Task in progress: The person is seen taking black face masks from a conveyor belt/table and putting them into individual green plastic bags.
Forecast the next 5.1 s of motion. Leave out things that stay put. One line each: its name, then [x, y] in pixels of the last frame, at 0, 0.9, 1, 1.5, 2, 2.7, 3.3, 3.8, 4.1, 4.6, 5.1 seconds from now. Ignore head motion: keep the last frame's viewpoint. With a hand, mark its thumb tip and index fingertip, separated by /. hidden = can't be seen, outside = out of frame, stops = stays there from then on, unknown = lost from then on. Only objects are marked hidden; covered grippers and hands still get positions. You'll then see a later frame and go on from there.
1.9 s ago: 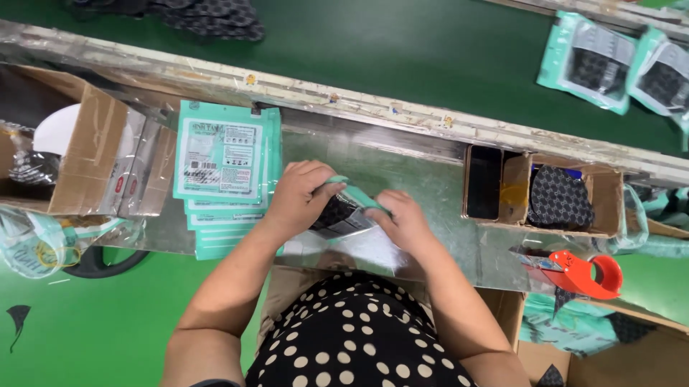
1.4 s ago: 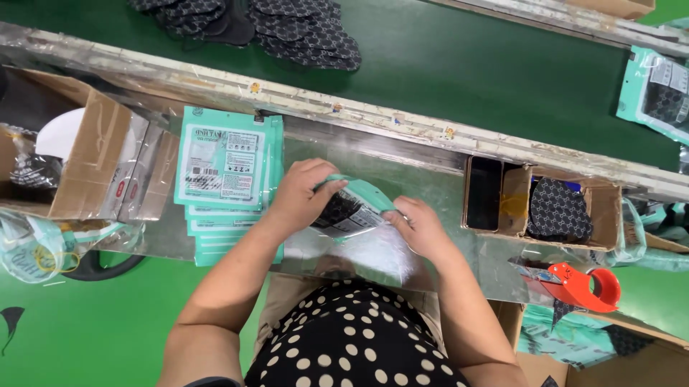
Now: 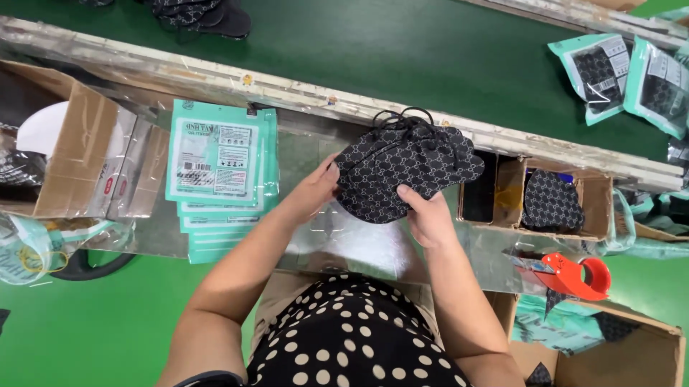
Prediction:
stack of black patterned masks: [405, 170] [370, 200] [376, 208] [371, 198] [394, 186] [345, 212] hidden hidden hidden hidden hidden
green plastic mask bag: [215, 154] [215, 154] [215, 154] [213, 158] [302, 185] [321, 221] [340, 227] [343, 215] [429, 151] [626, 143] [626, 143]
stack of black patterned masks: [188, 13] [188, 13] [188, 13] [188, 13] [188, 13] [188, 13] [188, 13] [188, 13] [188, 13] [188, 13] [308, 6]
left hand: [334, 167]/[344, 152] [351, 207]/[362, 163] [335, 195]/[351, 168] [230, 130]/[222, 122] [326, 212]/[338, 204] [341, 185]/[336, 186] [364, 209]/[363, 203] [345, 194]/[341, 189] [327, 174]/[322, 154] [321, 167]/[321, 152] [317, 44]/[309, 15]
right hand: [401, 192]/[407, 170] [365, 225]/[395, 170] [375, 213]/[385, 182] [375, 213]/[373, 198] [377, 199]/[381, 186] [359, 223]/[355, 213] [366, 216]/[364, 206] [371, 216]/[375, 211] [453, 183]/[451, 183] [369, 211]/[370, 201] [366, 212]/[368, 202]

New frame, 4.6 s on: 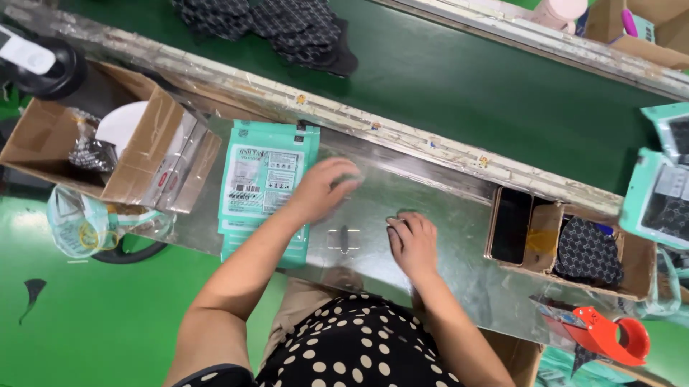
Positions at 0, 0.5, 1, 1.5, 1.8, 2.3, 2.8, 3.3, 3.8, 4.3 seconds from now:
stack of black patterned masks: [299, 30] [353, 40] [343, 34] [338, 25] [336, 21] [342, 21] [343, 19] [346, 18] [342, 30] [337, 26]
single black mask: [341, 58] [341, 58] [341, 58] [379, 33] [383, 34] [390, 35] [405, 14] [554, 98] hidden hidden
left hand: [352, 182]/[353, 168] [361, 67]/[357, 41] [322, 35]/[325, 41] [319, 34]/[323, 31] [337, 36]/[338, 11] [325, 25]/[323, 16] [323, 24]/[322, 16] [321, 24]/[317, 15] [315, 32]/[312, 29] [308, 30]/[310, 30]
right hand: [392, 230]/[394, 220] [390, 230]/[392, 221] [398, 194]/[399, 183] [377, 70]/[365, 51] [368, 47]/[352, 30] [381, 60]/[395, 34] [422, 45]/[426, 48] [555, 142]/[582, 127] [616, 377]/[631, 374] [387, 106]/[387, 81]

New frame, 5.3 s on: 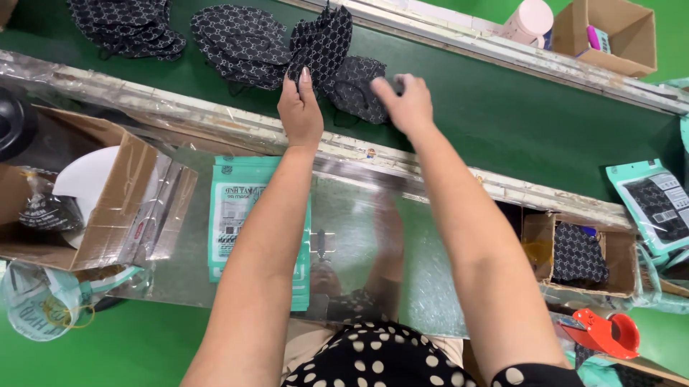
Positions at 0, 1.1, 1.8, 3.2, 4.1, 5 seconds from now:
stack of black patterned masks: [334, 62] [385, 254] [385, 264] [43, 225] [71, 229] [71, 229]
stack of black patterned masks: [240, 45] [240, 45] [240, 45] [240, 45] [352, 86] [355, 200]
left hand: [305, 73]/[306, 68] [369, 276]/[368, 231] [370, 290]/[356, 225] [55, 269]/[12, 248] [350, 116]/[352, 84] [339, 216]/[349, 203]
right hand: [374, 88]/[392, 81] [395, 268]/[413, 238] [385, 293]/[414, 246] [380, 264]/[392, 230] [394, 268]/[398, 257] [378, 277]/[378, 275]

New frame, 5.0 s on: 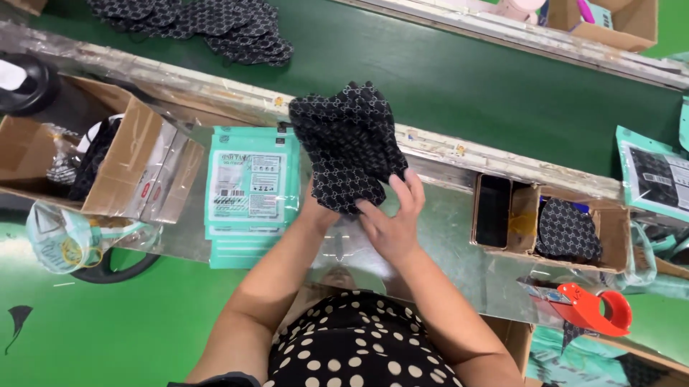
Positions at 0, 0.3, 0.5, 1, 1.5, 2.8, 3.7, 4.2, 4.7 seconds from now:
stack of black patterned masks: [347, 145] [347, 147] [342, 158] [349, 166] [347, 168] [347, 178] [377, 219] [364, 219] [386, 215]
left hand: [333, 165]/[344, 154] [339, 173]/[337, 152] [341, 170]/[345, 152] [335, 161]/[359, 154] [343, 170]/[358, 150] [331, 186]/[340, 172] [345, 222]/[358, 198] [341, 222]/[345, 175] [280, 158]/[281, 147]
right hand: [365, 212]/[361, 204] [359, 212]/[402, 179] [340, 235]/[343, 212] [339, 232]/[364, 185] [339, 230]/[359, 200] [385, 213]/[416, 168] [377, 225]/[411, 186] [368, 227]/[383, 192] [387, 225]/[386, 212]

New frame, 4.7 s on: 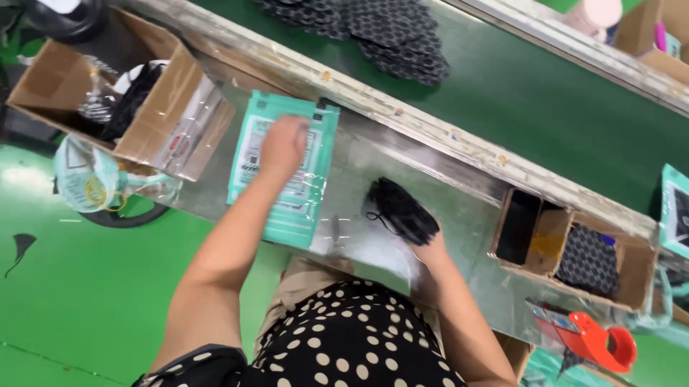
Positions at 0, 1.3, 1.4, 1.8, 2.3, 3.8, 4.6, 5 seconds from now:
green plastic mask bag: [274, 156] [340, 231] [349, 236] [354, 263] [360, 252] [367, 268] [622, 194] [665, 137]
stack of black patterned masks: [398, 41] [398, 41] [398, 41] [398, 41] [398, 41] [398, 41] [475, 92] [495, 183]
left hand: [308, 137]/[311, 126] [362, 196]/[361, 184] [367, 198]/[364, 196] [379, 228]/[385, 225] [374, 242]/[366, 224] [356, 284]/[353, 277] [482, 135]/[488, 98] [481, 175]/[510, 177]
right hand: [403, 221]/[404, 208] [383, 237]/[384, 228] [383, 245]/[385, 234] [362, 259]/[354, 235] [368, 231]/[363, 213] [377, 257]/[378, 248] [496, 254]/[489, 240] [497, 236]/[548, 222]

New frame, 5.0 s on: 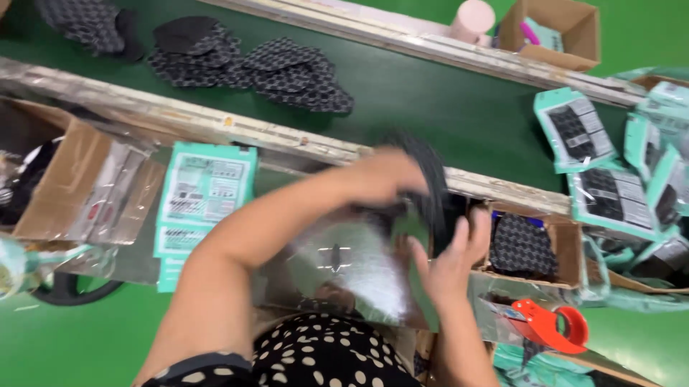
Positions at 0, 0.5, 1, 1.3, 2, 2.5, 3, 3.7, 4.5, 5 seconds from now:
stack of black patterned masks: [420, 188] [370, 230] [358, 245] [374, 232] [353, 218] [366, 231] [348, 238] hidden hidden hidden
green plastic mask bag: [207, 186] [207, 186] [207, 186] [176, 195] [195, 203] [233, 238] [237, 273] [348, 271] [286, 263] [289, 275]
left hand: [398, 184]/[423, 182] [343, 260]/[342, 202] [303, 226]/[312, 211] [231, 157]/[226, 148] [281, 219]/[291, 209] [311, 258]/[318, 255] [296, 232]/[293, 224] [294, 214]/[293, 207] [296, 234]/[295, 226] [319, 253]/[318, 245]
right hand: [423, 239]/[458, 218] [364, 268]/[367, 252] [357, 246]/[359, 225] [378, 249]/[377, 240] [339, 245]/[340, 223] [339, 250]/[338, 240] [334, 256]/[336, 241] [332, 258]/[331, 234] [330, 258]/[321, 234] [338, 254]/[335, 244]

